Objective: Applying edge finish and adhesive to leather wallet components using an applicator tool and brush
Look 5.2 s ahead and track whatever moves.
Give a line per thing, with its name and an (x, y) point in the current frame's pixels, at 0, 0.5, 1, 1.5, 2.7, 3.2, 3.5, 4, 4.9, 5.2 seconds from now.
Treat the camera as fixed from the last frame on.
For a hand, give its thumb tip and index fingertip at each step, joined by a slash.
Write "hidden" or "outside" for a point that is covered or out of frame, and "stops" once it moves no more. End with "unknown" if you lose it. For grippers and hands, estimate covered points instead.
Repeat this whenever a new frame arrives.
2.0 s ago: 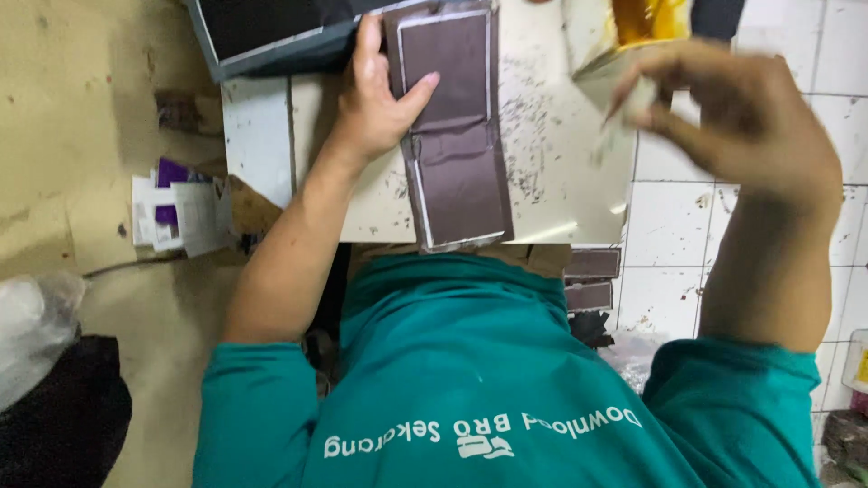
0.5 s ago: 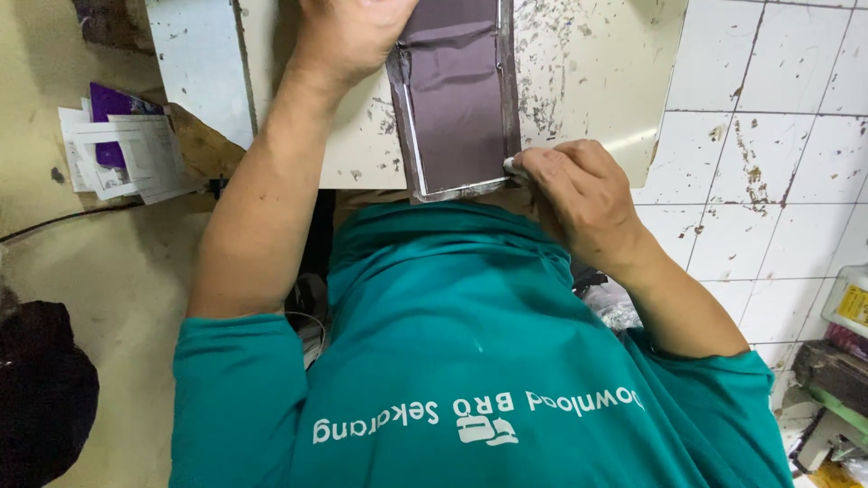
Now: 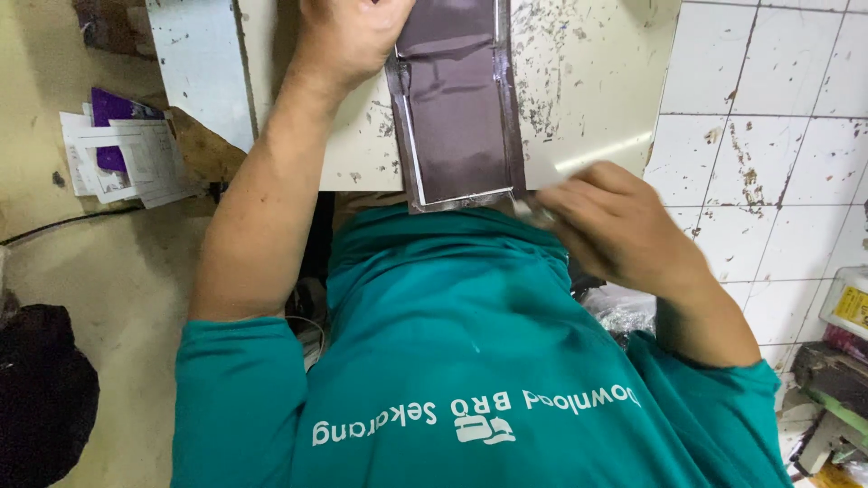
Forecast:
brown leather wallet panel: hidden (440, 57) (418, 61) (401, 111) (680, 285) (630, 269) stops
small white glue applicator: (532, 210) (628, 62) outside (604, 21) (604, 21) (604, 21) (604, 21) (585, 12) outside outside
black leather wallet panel: outside outside outside outside outside outside outside outside outside (338, 63)
right hand: (553, 222)/(540, 203) (645, 84)/(661, 71) (581, 72)/(597, 45) (584, 235)/(559, 222) (704, 339)/(711, 324) (561, 246)/(555, 260) (680, 227)/(685, 209) (600, 53)/(626, 22) outside outside

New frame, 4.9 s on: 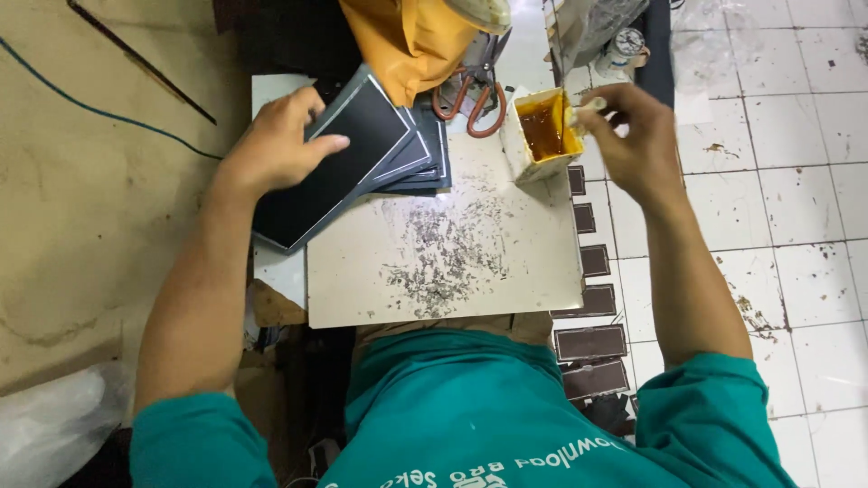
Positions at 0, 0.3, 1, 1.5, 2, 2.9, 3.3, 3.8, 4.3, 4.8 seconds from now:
small white glue applicator: (587, 110) (555, 109) (561, 120) (532, 219) (493, 210) (505, 240) (490, 222) (501, 244) (495, 277) (503, 248)
black leather wallet panel: (330, 160) (368, 240) (411, 276) (407, 274) stops
left hand: (345, 144)/(320, 129) (382, 225)/(381, 204) (435, 253)/(429, 230) (461, 260)/(435, 226) stops
right hand: (578, 116)/(583, 105) (550, 108)/(554, 100) (560, 114)/(560, 110) (528, 219)/(526, 205) (494, 207)/(491, 203) (504, 240)/(501, 231) (490, 227)/(484, 216) (501, 245)/(495, 234) (501, 272)/(494, 274) (502, 247)/(505, 238)

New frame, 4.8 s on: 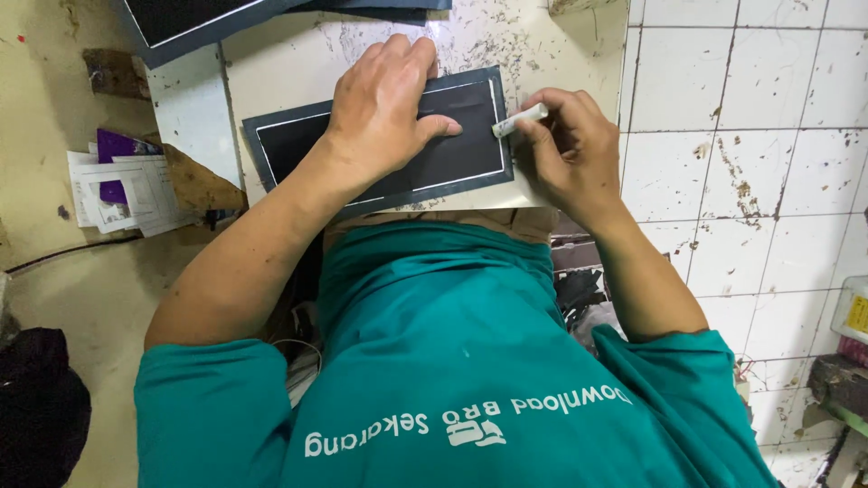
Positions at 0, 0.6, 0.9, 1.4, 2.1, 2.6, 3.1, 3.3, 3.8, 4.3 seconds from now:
small white glue applicator: (519, 121) (530, 184) (721, 15) outside (508, 138) (486, 23) (486, 103) (486, 143) (480, 176) (498, 169)
black leather wallet panel: (380, 146) (379, 144) (377, 145) (437, 148) (432, 166) (434, 169) (435, 165) stops
left hand: (460, 132)/(420, 77) (461, 131)/(422, 75) (457, 129)/(438, 80) (423, 87)/(420, 31) (417, 98)/(365, 84) stops
right hand: (521, 120)/(527, 106) (534, 187)/(528, 172) (724, 13)/(742, 5) outside (525, 124)/(509, 98) (486, 16)/(489, 10) (485, 98)/(493, 85) (482, 140)/(489, 130) (476, 177)/(482, 165) (503, 169)/(504, 160)

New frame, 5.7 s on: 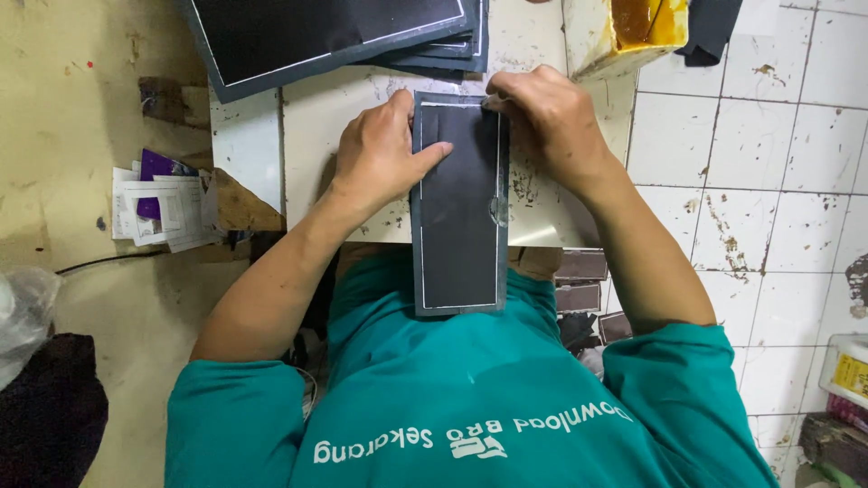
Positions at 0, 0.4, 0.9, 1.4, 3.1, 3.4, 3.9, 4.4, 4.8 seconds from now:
small white glue applicator: (495, 100) (556, 89) outside (682, 10) (516, 233) (679, 84) outside (591, 143) (500, 117)
black leather wallet panel: (460, 203) (459, 204) (448, 130) (447, 134) (445, 140) (370, 107) (361, 184) (379, 192) (381, 189)
left hand: (448, 148)/(406, 130) (446, 146)/(403, 132) (430, 53)/(411, 32) (435, 84)/(396, 39) (418, 78)/(380, 41) (336, 123)/(297, 122) (302, 220)/(221, 180) (314, 234)/(215, 169) (417, 193)/(394, 109)
right hand: (496, 98)/(495, 92) (570, 84)/(558, 73) outside (679, 10)/(677, 8) (523, 234)/(518, 222) (685, 91)/(689, 74) outside (589, 134)/(587, 118) (501, 115)/(502, 107)

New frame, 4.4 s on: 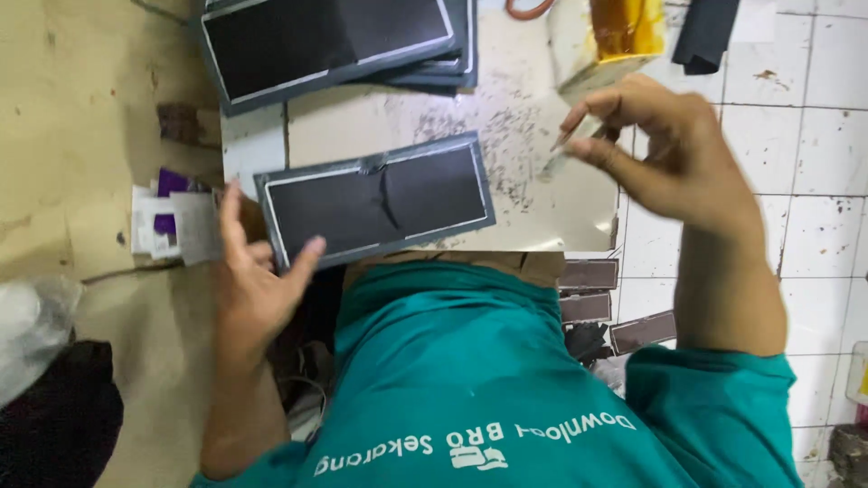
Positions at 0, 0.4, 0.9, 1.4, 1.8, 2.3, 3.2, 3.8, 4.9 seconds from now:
small white glue applicator: (568, 146) (488, 127) (487, 163) (491, 209) (507, 225) outside (565, 120) (501, 82) (503, 200)
black leather wallet panel: (376, 201) (377, 198) (379, 196) (378, 196) (376, 193) (421, 192) (451, 193) stops
left hand: (314, 241)/(222, 182) (412, 201)/(387, 123) (448, 197)/(425, 126) (449, 195)/(419, 126) (449, 195)/(421, 128) (436, 180)/(432, 131) (445, 129)/(396, 107) (445, 135)/(395, 112) (446, 133)/(405, 88)
right hand: (566, 139)/(563, 123) (489, 125)/(490, 118) (487, 162)/(491, 150) (501, 212)/(497, 199) (509, 232)/(505, 216) outside (562, 107)/(560, 95) (498, 74)/(505, 73) (495, 206)/(501, 193)

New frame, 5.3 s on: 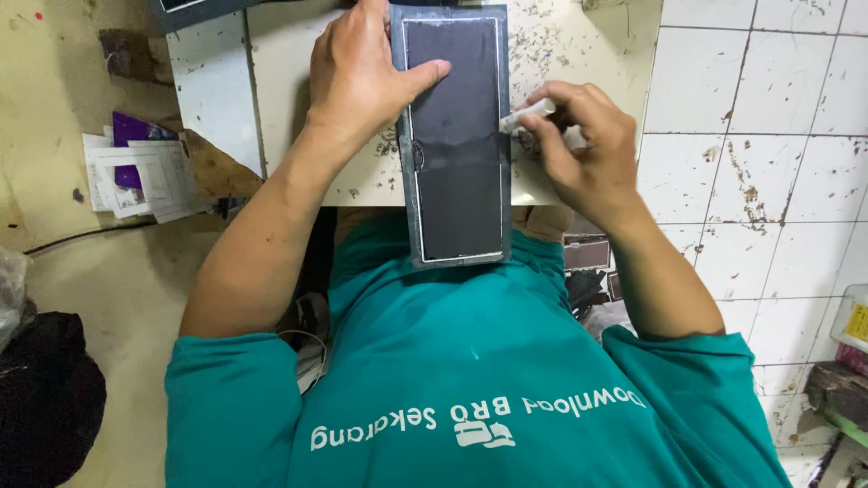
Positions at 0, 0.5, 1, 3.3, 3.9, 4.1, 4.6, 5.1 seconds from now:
small white glue applicator: (526, 115) outside outside (626, 142) outside stops
black leather wallet panel: (453, 137) (451, 106) (442, 53) (447, 59) (431, 39) (436, 51) (533, 158) (769, 298)
left hand: (443, 66)/(394, 18) (437, 30)/outside outside outside outside outside (459, 80)/(443, 47) (541, 148)/(540, 113)
right hand: (524, 115)/(528, 105) outside outside (636, 154)/(645, 148) (556, 46)/(554, 10) (486, 185)/(515, 102) (629, 276)/(596, 236) (793, 332)/(817, 305)

